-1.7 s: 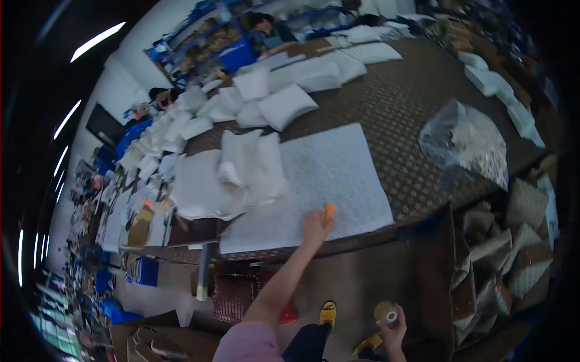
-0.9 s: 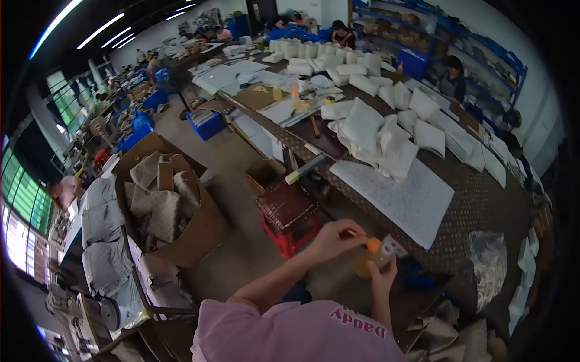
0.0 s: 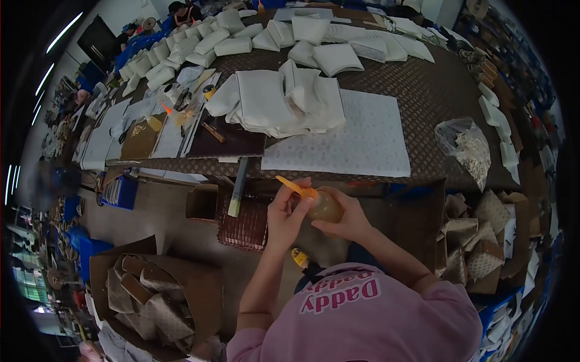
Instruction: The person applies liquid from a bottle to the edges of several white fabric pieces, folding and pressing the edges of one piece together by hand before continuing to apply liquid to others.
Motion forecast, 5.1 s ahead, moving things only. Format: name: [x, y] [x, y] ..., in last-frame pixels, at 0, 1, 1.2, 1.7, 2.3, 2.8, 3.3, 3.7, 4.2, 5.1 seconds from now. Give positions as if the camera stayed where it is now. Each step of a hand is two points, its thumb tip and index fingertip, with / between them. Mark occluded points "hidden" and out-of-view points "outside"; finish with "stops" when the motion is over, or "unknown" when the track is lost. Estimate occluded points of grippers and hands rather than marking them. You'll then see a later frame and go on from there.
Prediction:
translucent squeeze bottle of amber glue: [324, 207] [413, 98] [417, 94] [422, 82] [410, 80] [342, 58] [283, 68] [277, 65] [304, 73] [309, 88]
orange nozzle cap: [301, 190] [397, 71] [404, 61] [403, 56] [401, 50] [339, 33] [269, 41] [266, 48] [291, 51] [298, 53]
left hand: [308, 198]/[305, 182] [404, 74]/[397, 73] [407, 64]/[405, 63] [404, 57]/[404, 59] [402, 52]/[406, 55] [339, 37]/[345, 36] [259, 47]/[280, 41] [270, 48]/[272, 47] [297, 57]/[296, 51] [294, 55]/[302, 55]
right hand: [316, 225]/[320, 191] [414, 94]/[397, 89] [418, 82]/[397, 86] [427, 71]/[403, 76] [412, 76]/[395, 71] [340, 51]/[331, 50] [298, 47]/[267, 61] [264, 66]/[277, 54] [291, 76]/[302, 59] [317, 70]/[295, 77]

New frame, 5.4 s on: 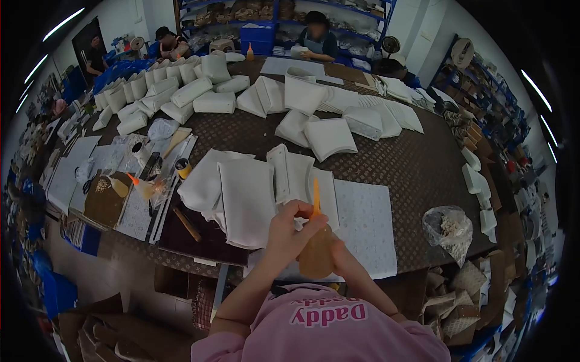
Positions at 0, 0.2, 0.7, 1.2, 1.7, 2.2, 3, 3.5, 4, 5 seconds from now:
translucent squeeze bottle of amber glue: [317, 252] [321, 253] [326, 261] [319, 262] [300, 255] [289, 260] [290, 256] [291, 259] [312, 265] [318, 259]
orange nozzle cap: [317, 205] [319, 213] [317, 227] [311, 224] [283, 223] [266, 229] [268, 223] [270, 224] [289, 231] [305, 223]
left hand: [320, 218]/[313, 214] [317, 218]/[309, 213] [310, 214]/[304, 216] [219, 191]/[230, 202] [271, 208]/[271, 204] [240, 208]/[242, 219] [250, 208]/[251, 211] [256, 212]/[259, 198] [275, 202]/[277, 213] [308, 193]/[309, 200]
right hand: [331, 234]/[307, 224] [335, 236]/[311, 216] [320, 256]/[320, 224] [323, 245]/[313, 224] [289, 254]/[290, 221] [282, 255]/[273, 226] [284, 251]/[276, 221] [283, 253]/[276, 223] [301, 259]/[297, 226] [308, 256]/[312, 223]

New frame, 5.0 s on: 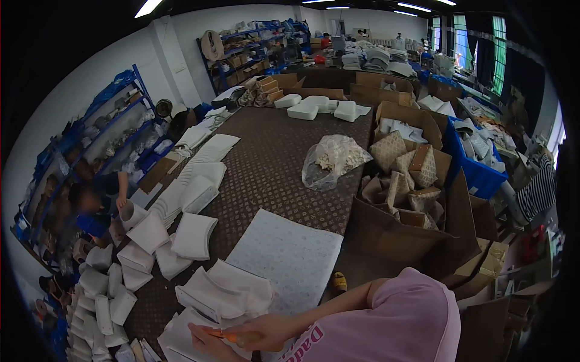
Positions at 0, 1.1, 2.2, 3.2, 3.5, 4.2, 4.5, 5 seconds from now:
translucent squeeze bottle of amber glue: [258, 340] [270, 305] [259, 288] [283, 275] [276, 274] [253, 295] [251, 301] [241, 320]
orange nozzle cap: [224, 336] [235, 295] [223, 277] [245, 272] [244, 266] [235, 290] [231, 298] [220, 320]
left hand: [201, 321]/[209, 321] [211, 287]/[216, 282] [206, 271]/[213, 269] [221, 255]/[227, 269] [223, 256]/[231, 263] [209, 282]/[225, 284] [205, 294]/[221, 290] [196, 319]/[209, 316]
right hand: [250, 348]/[226, 330] [257, 308]/[240, 291] [243, 268]/[228, 278] [268, 259]/[249, 275] [262, 262]/[250, 268] [255, 306]/[237, 286] [253, 313]/[236, 294] [245, 330]/[225, 317]

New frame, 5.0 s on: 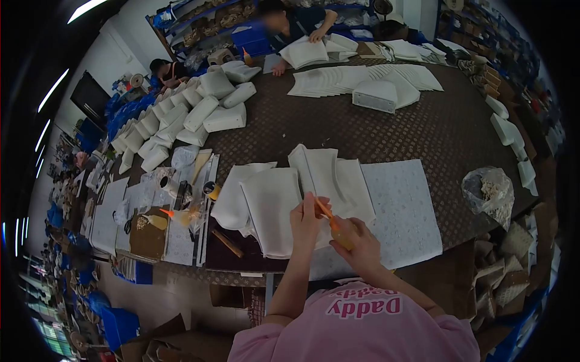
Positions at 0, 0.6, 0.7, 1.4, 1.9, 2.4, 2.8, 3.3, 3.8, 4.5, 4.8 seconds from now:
translucent squeeze bottle of amber glue: [345, 235] [332, 261] [329, 263] [343, 263] [349, 263] [356, 267] [355, 270] [347, 272] [351, 275] [360, 275] [353, 278]
orange nozzle cap: [330, 217] [307, 245] [295, 243] [311, 243] [316, 241] [323, 242] [325, 247] [312, 249] [320, 252] [331, 257] [320, 261]
left hand: [311, 195]/[324, 204] [288, 213]/[303, 225] [273, 212]/[288, 221] [277, 210]/[293, 205] [303, 217]/[322, 211] [313, 217]/[323, 222] [307, 218]/[325, 227] [295, 214]/[310, 229] [309, 224]/[324, 229] [309, 230]/[325, 229] [305, 231]/[317, 230]
right hand: [335, 244]/[338, 219] [324, 259]/[310, 239] [318, 256]/[302, 244] [343, 251]/[318, 252] [351, 241]/[326, 251] [354, 234]/[341, 254] [353, 240]/[343, 257] [344, 242]/[322, 263] [351, 253]/[328, 261] [368, 254]/[341, 268] [355, 258]/[335, 265]

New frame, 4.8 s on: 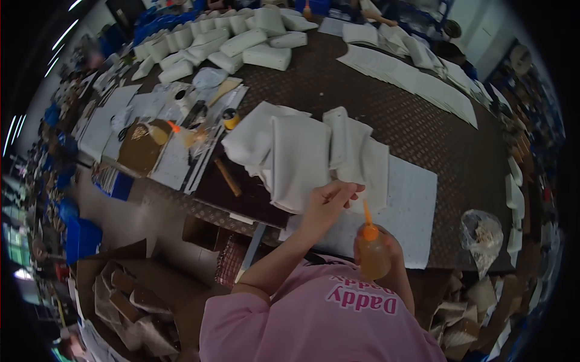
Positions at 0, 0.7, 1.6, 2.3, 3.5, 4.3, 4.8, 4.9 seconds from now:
translucent squeeze bottle of amber glue: [373, 255] [394, 229] stops
orange nozzle cap: [369, 224] [414, 216] [408, 222] stops
left hand: [350, 188]/[359, 192] [181, 196]/[193, 204] [135, 237]/[144, 228] [345, 170]/[341, 173] [392, 213]/[386, 211] [399, 235]/[394, 231] [372, 198]/[368, 195] [358, 189]/[356, 187]
right hand: [386, 235]/[359, 236] [402, 217]/[408, 215] [401, 229]/[412, 226] [348, 297]/[346, 300] [349, 334]/[342, 338] [333, 338]/[326, 341] [348, 335]/[341, 341] [358, 333]/[351, 339]

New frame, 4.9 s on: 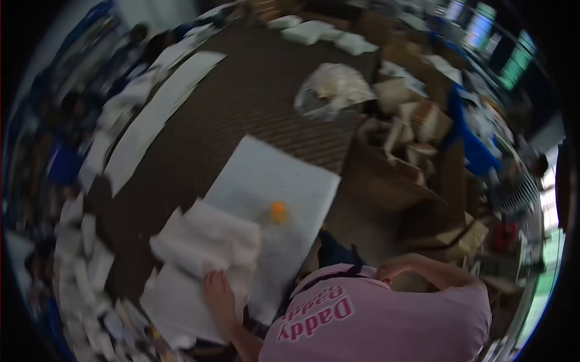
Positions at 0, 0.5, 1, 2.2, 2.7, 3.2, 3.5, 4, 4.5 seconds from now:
white fabric pouch piece: [190, 246] [190, 246] [190, 246] [220, 248] [219, 243] [219, 245] [211, 244] [186, 282] [232, 255]
left hand: [223, 277]/[222, 275] [253, 316]/[249, 312] [250, 289]/[247, 290] [228, 265]/[217, 260] [249, 265]/[233, 264] [250, 273]/[245, 274] [239, 293]/[227, 288] [200, 303]/[178, 288] [246, 309]/[227, 286]
right hand: [379, 283]/[384, 286] [314, 265]/[307, 257] [280, 258]/[278, 261] [224, 261]/[212, 257] [235, 265]/[228, 256] [238, 261]/[223, 255] [216, 233]/[190, 239] [259, 242]/[230, 238] [215, 237]/[191, 247]

